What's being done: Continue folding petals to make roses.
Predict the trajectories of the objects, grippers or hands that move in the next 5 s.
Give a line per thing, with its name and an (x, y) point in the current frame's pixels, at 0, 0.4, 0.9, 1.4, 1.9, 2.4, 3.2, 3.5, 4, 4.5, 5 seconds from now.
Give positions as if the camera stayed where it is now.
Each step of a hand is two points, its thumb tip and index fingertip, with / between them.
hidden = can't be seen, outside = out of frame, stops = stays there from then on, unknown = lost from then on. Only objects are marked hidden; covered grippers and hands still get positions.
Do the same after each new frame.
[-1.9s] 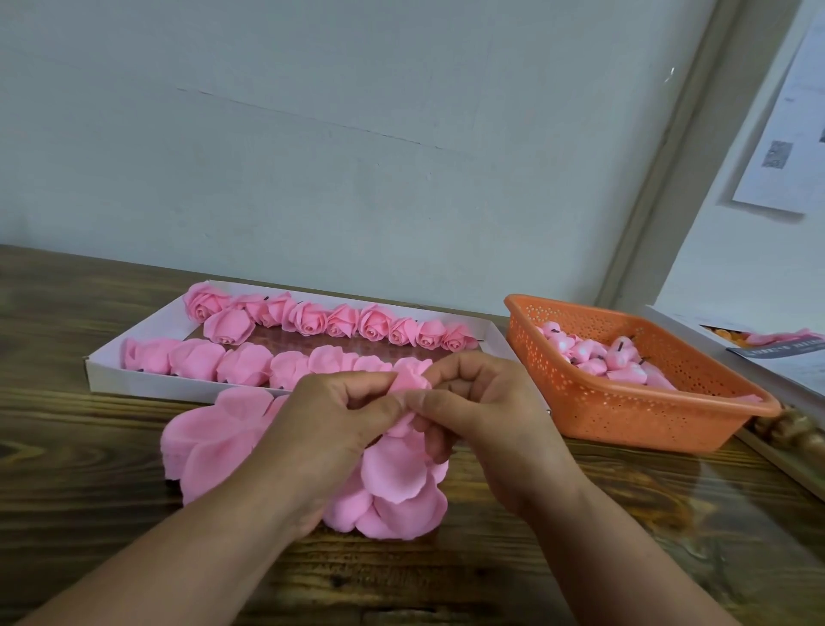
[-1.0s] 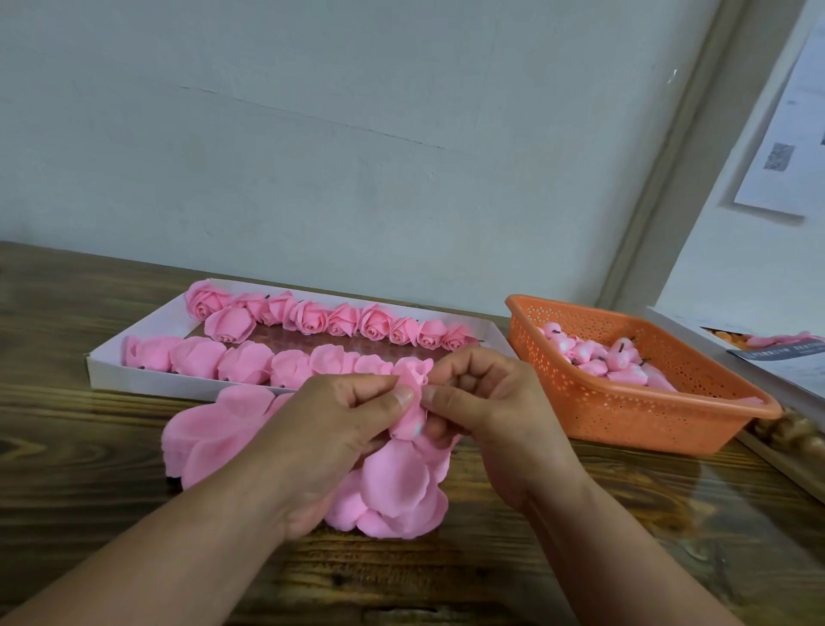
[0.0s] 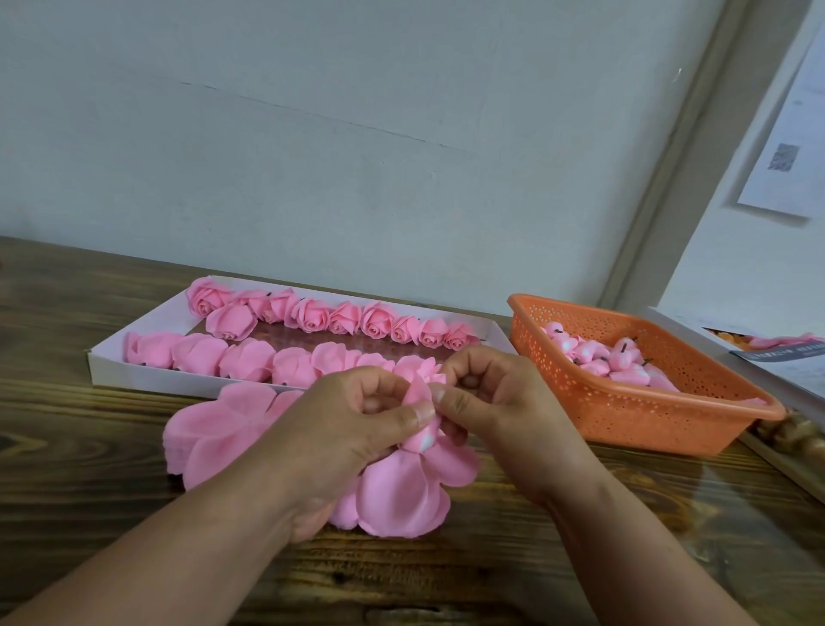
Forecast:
pink rose bud: (420, 408) (418, 404) (414, 402) (414, 395) (412, 401) (419, 397) (410, 384) (414, 387) (419, 397) (432, 408) (429, 411)
left hand: (437, 419)/(437, 407) (437, 426)/(437, 410) (396, 404)/(425, 391) (422, 415)/(430, 405) (406, 386)/(394, 369) (428, 408)/(438, 387) (402, 382)/(410, 367) (409, 390)/(422, 379) (419, 401)/(436, 391) (426, 405)/(451, 406) (427, 400)/(428, 397)
right hand: (423, 390)/(436, 398) (413, 405)/(429, 410) (432, 385)/(439, 398) (437, 388)/(441, 397) (426, 391)/(433, 404) (430, 388)/(432, 404) (404, 420)/(394, 413) (401, 433)/(391, 413) (416, 390)/(436, 395) (426, 393)/(433, 354) (430, 403)/(433, 403)

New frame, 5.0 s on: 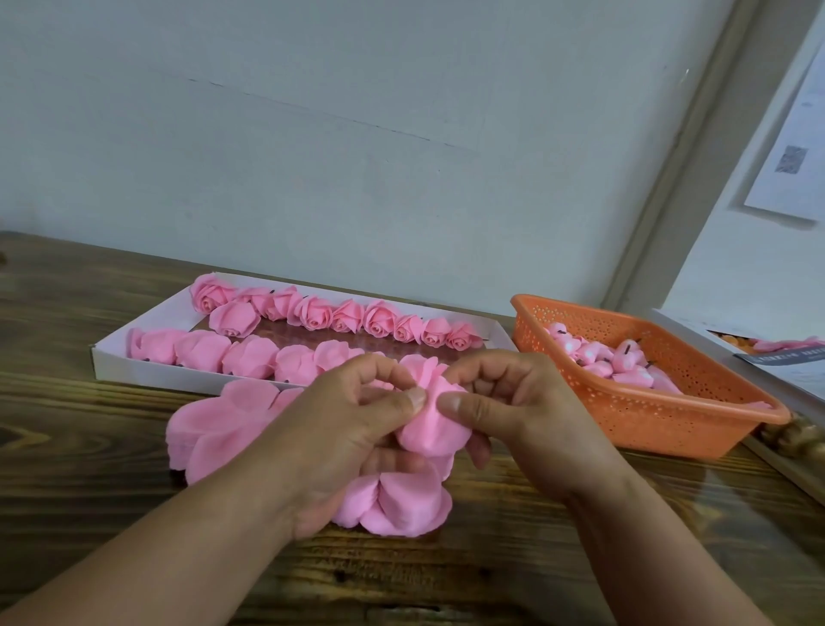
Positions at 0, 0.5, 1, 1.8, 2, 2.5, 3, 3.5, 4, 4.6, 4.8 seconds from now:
pink rose bud: (432, 410) (421, 385) (416, 376) (421, 388) (422, 389) (420, 382) (422, 386) (415, 392) (409, 383) (410, 389) (413, 389)
left hand: (430, 400)/(431, 396) (411, 384)/(429, 378) (410, 374)/(424, 375) (417, 389)/(432, 385) (417, 394)/(430, 389) (412, 383)/(428, 376) (415, 384)/(432, 384) (425, 401)/(422, 393) (417, 388)/(434, 386) (417, 402)/(423, 393) (423, 403)/(413, 410)
right hand: (434, 402)/(436, 402) (452, 347)/(454, 369) (406, 391)/(422, 383) (428, 392)/(436, 385) (422, 397)/(435, 359) (413, 394)/(431, 380) (429, 378)/(439, 380) (421, 381)/(432, 386) (460, 376)/(456, 357) (430, 403)/(424, 411) (413, 388)/(428, 412)

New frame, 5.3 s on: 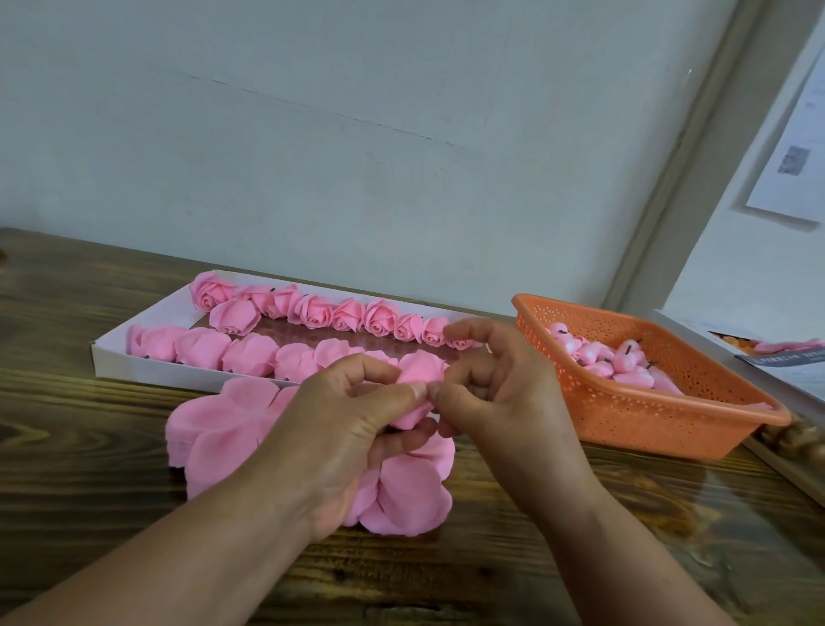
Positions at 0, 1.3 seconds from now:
left hand: (430, 399)/(422, 383) (457, 402)/(439, 397)
right hand: (425, 388)/(433, 340) (440, 392)/(406, 356)

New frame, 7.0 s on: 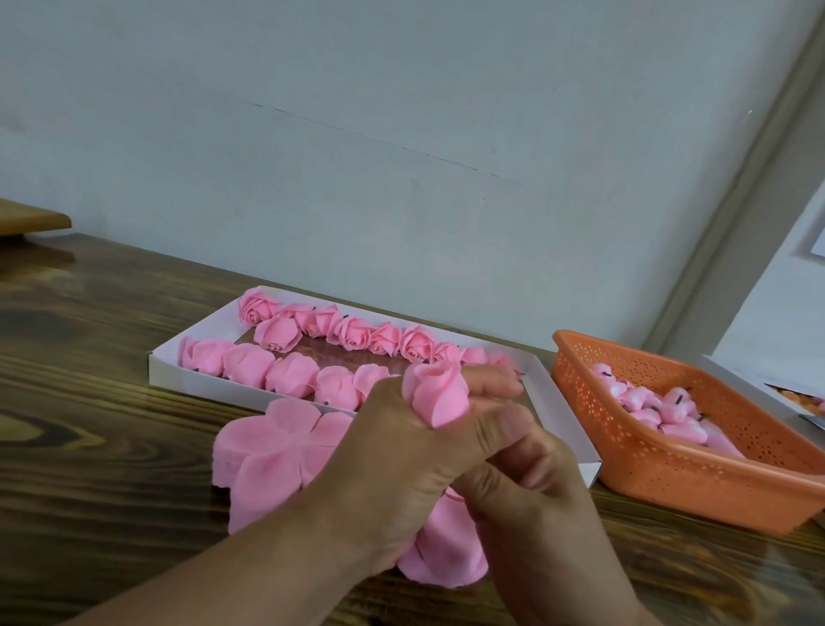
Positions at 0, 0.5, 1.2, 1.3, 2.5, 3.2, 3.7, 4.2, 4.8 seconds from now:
pink rose bud: (436, 391) (454, 387) (475, 374) (482, 375) (484, 370) (496, 369) (488, 382) (500, 393) (507, 396)
right hand: (435, 453)/(418, 409) (447, 433)/(427, 417) (470, 430)/(456, 400) (474, 420)/(469, 394) (467, 406)/(480, 378) (437, 432)/(461, 375) (535, 401)/(522, 358) (529, 416)/(519, 398) (516, 395)/(528, 411)

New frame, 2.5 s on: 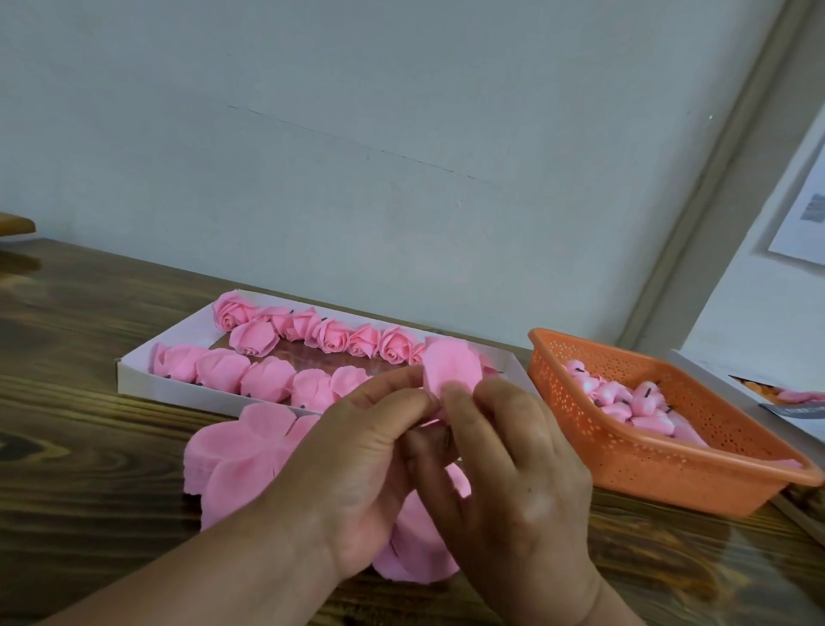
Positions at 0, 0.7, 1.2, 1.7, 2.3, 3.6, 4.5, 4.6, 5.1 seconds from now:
pink rose bud: (451, 369) (463, 368) (456, 381) (467, 391) (475, 394) (494, 431) (502, 439) (502, 440) (501, 425)
left hand: (441, 407)/(468, 391) (454, 375)/(458, 376) (442, 401)/(471, 405) (451, 408)/(475, 409) (463, 420)/(487, 395) (516, 452)/(502, 427) (499, 461)/(515, 420) (499, 462)/(515, 421) (479, 428)/(489, 392)
right hand: (435, 405)/(449, 377) (406, 431)/(430, 374) (500, 398)/(488, 356) (493, 412)/(483, 395) (484, 393)/(495, 407) (491, 430)/(471, 384) (501, 424)/(484, 391) (502, 430)/(482, 399) (504, 411)/(508, 414)

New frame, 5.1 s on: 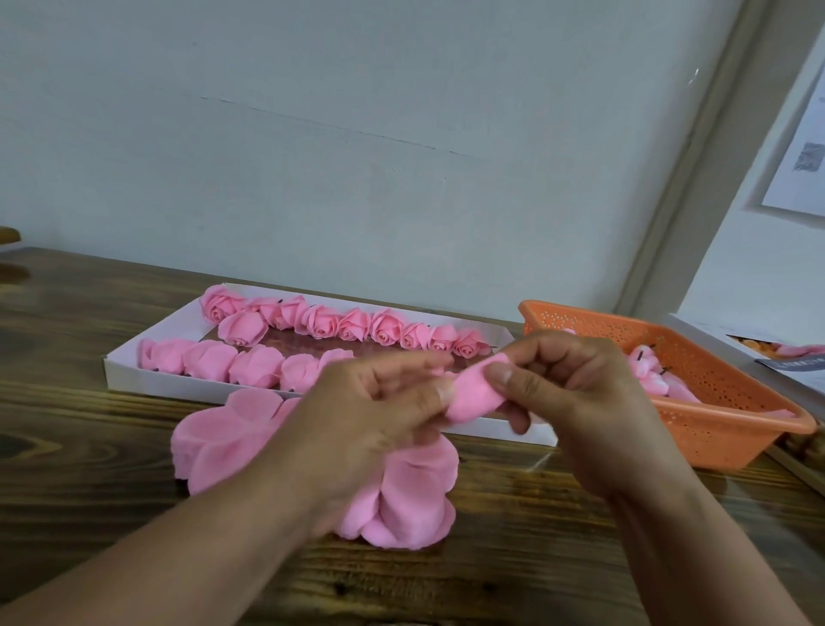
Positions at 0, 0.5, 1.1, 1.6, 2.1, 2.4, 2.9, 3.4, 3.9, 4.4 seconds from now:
pink rose bud: (476, 388) (505, 375) (497, 378) (498, 380) (495, 381) (493, 382) (494, 374) (497, 353) (469, 377) (462, 382)
pink five-petal sheet: (402, 471) (388, 460) (388, 459) (389, 459) (388, 455) (389, 452) (394, 433) (410, 388) (412, 396) (412, 399)
left hand: (450, 391)/(463, 357) (359, 429)/(364, 447) (364, 419)/(368, 429) (383, 419)/(391, 431) (387, 404)/(394, 410) (394, 401)/(382, 404) (403, 387)/(391, 396) (379, 357)/(391, 369) (415, 379)/(419, 377) (395, 378)/(419, 378)
right hand: (479, 375)/(484, 378) (516, 354)/(516, 364) (506, 358)/(508, 370) (507, 360)/(510, 372) (502, 363)/(504, 374) (501, 364)/(501, 376) (506, 354)/(505, 366) (515, 336)/(511, 347) (479, 361)/(481, 374) (471, 369)/(469, 377)

